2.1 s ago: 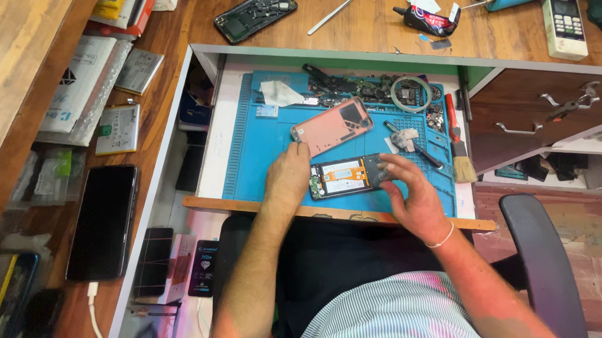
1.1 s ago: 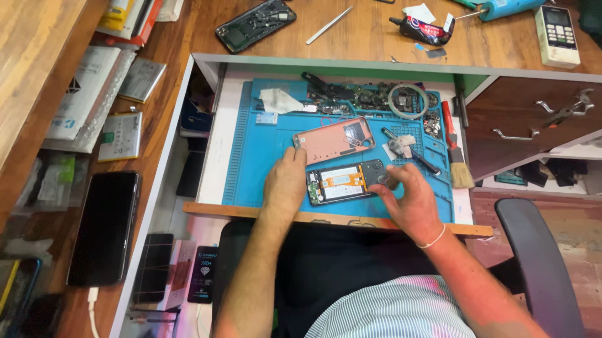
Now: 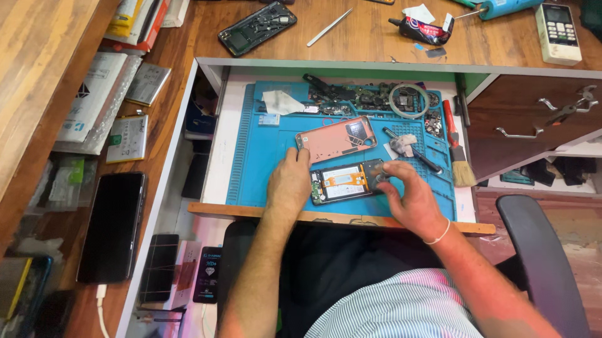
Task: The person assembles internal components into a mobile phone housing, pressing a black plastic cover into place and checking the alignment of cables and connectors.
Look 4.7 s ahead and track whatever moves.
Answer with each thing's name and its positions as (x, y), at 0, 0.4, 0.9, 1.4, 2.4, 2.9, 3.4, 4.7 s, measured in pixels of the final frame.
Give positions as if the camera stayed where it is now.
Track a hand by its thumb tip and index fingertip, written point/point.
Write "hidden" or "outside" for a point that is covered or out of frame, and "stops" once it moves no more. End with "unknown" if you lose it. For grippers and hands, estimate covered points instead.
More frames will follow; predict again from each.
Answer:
opened black phone with exposed battery: (349, 182) (348, 181) (348, 182) (347, 181) (349, 184) (351, 183) (353, 183) (340, 166)
small silver screwdriver: (380, 173) (385, 175) (385, 174) (380, 161) (353, 123) (368, 118) (386, 109) (394, 127)
left hand: (308, 162)/(304, 159) (307, 163)/(304, 158) (306, 163)/(303, 158) (310, 164)/(302, 147) (311, 166)/(303, 146) (315, 164)/(308, 147) (349, 214)/(349, 171) (341, 192)/(328, 153)
right hand: (379, 186)/(385, 164) (375, 187)/(389, 164) (375, 187)/(387, 164) (372, 189)/(382, 155) (346, 144)/(363, 105) (356, 131)/(381, 96) (371, 123)/(397, 93) (381, 141)/(405, 110)

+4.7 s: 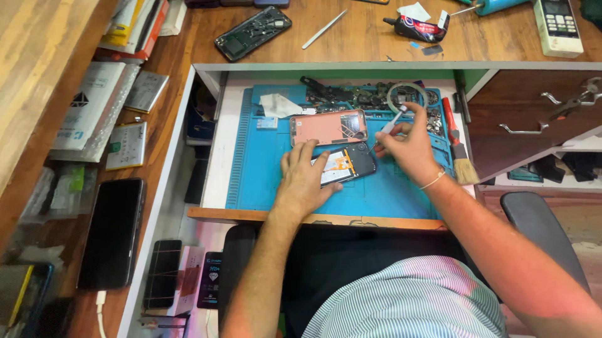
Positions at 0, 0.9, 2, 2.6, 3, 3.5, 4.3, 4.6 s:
small silver screwdriver: (391, 123) (386, 125) (365, 138) (371, 134) (370, 134) (370, 133) (364, 129) (364, 128)
left hand: (340, 190)/(326, 152) (338, 187)/(341, 164) (337, 188)/(339, 164) (337, 188)/(338, 166) (337, 188)/(338, 165) (338, 190)/(335, 162) (299, 154)/(294, 153) (303, 158)/(296, 155)
right hand: (379, 138)/(401, 106) (373, 137)/(398, 110) (363, 151)/(372, 123) (367, 150)/(378, 120) (367, 150)/(377, 118) (365, 150)/(381, 117) (369, 141)/(372, 121) (368, 140)/(372, 118)

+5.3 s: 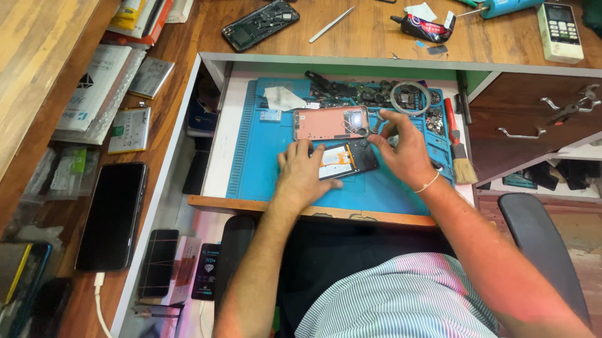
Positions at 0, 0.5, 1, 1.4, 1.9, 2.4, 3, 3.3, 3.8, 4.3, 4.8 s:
small silver screwdriver: (377, 127) (375, 134) (372, 133) (375, 132) (375, 132) (374, 132) (370, 128) (358, 109) (349, 109) (402, 129) (397, 132)
right hand: (373, 137)/(386, 114) (373, 143)/(378, 122) (372, 143)/(376, 123) (369, 146)/(381, 122) (374, 143)/(381, 120) (373, 142)/(379, 120) (363, 151)/(374, 112) (350, 127)/(371, 89) (340, 128)/(359, 93) (392, 139)/(419, 113) (388, 144)/(412, 117)

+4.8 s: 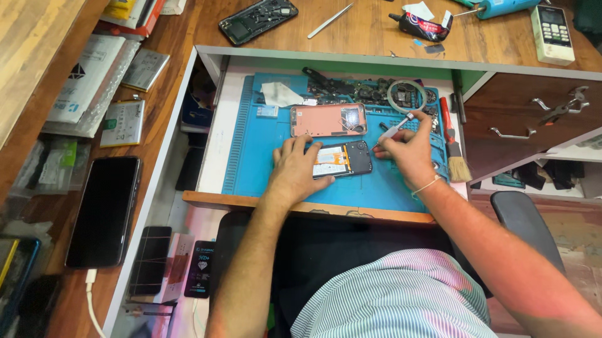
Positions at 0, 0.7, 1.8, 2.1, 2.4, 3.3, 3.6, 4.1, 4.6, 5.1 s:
small silver screwdriver: (394, 129) (393, 128) (370, 103) (356, 103) (355, 105) (397, 121) stops
right hand: (384, 140)/(409, 114) (383, 141)/(411, 110) (357, 110)/(364, 99) (345, 121)/(372, 82) (343, 121)/(368, 88) (383, 129)/(411, 105) (380, 133)/(406, 107) (380, 133)/(407, 106) (380, 136)/(407, 106) (380, 138)/(406, 108)

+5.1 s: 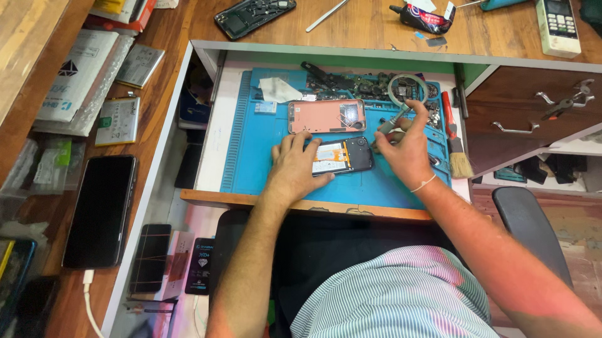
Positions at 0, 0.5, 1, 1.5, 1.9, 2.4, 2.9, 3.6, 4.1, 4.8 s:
small silver screwdriver: (393, 120) (377, 138) (379, 128) (385, 127) (376, 136) (378, 130) (376, 135) (379, 130) (384, 134) (380, 131)
left hand: (330, 181)/(316, 140) (330, 180)/(316, 140) (330, 179)/(316, 139) (330, 180)/(316, 141) (329, 180)/(316, 140) (285, 138)/(281, 131) (286, 128)/(278, 138) (441, 246)/(438, 235) (351, 147)/(337, 141) (300, 144)/(289, 148)
right hand: (379, 134)/(405, 103) (378, 149)/(383, 128) (375, 139)/(389, 115) (374, 135)/(392, 112) (380, 140)/(389, 123) (372, 139)/(388, 118) (367, 146)/(381, 126) (380, 140)/(390, 115) (377, 145)/(395, 122) (379, 140)/(389, 118)

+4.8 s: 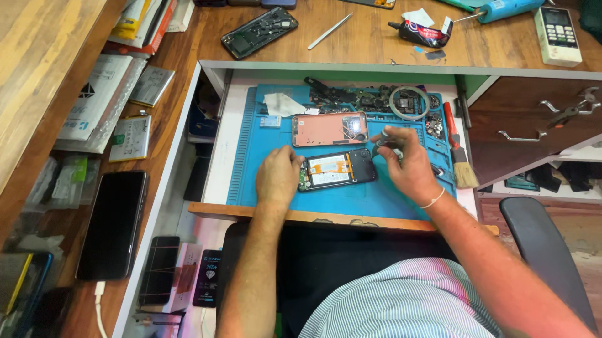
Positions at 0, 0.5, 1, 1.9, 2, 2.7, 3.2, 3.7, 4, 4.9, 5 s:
opened black phone with exposed battery: (337, 169) (335, 173) (333, 172) (339, 159) (336, 157) (281, 156) (254, 152) (254, 156) (268, 157) stops
small silver screwdriver: (379, 143) (368, 114) (342, 112) (413, 98) (426, 98) (426, 103) (455, 99) (464, 97) (397, 145) hidden hidden
crumpled pinkish-white wad: (398, 148) (398, 148) (398, 148) (398, 148) (398, 148) (398, 148) (398, 148) (398, 148) (401, 143) (405, 130) (405, 129)
black-handled slim tool: hidden (414, 150) (414, 150) (414, 150) (414, 150) (414, 150) (414, 150) (414, 150) (420, 126) (444, 127) (437, 129)
left hand: (302, 157)/(292, 161) (303, 160)/(293, 162) (298, 159)/(293, 160) (329, 170)/(308, 137) (323, 162)/(301, 133) (267, 134)/(262, 124) (228, 135)/(228, 129) (223, 140)/(231, 135) (238, 139)/(245, 135) (234, 141)/(241, 139) (234, 140)/(240, 138)
right hand: (378, 151)/(387, 131) (356, 133)/(379, 96) (333, 129)/(353, 95) (404, 108)/(418, 88) (412, 105)/(420, 89) (408, 106)/(409, 105) (448, 88)/(444, 95) (452, 91)/(451, 96) (393, 150)/(407, 138) (414, 131)/(425, 125) (414, 131)/(424, 125)

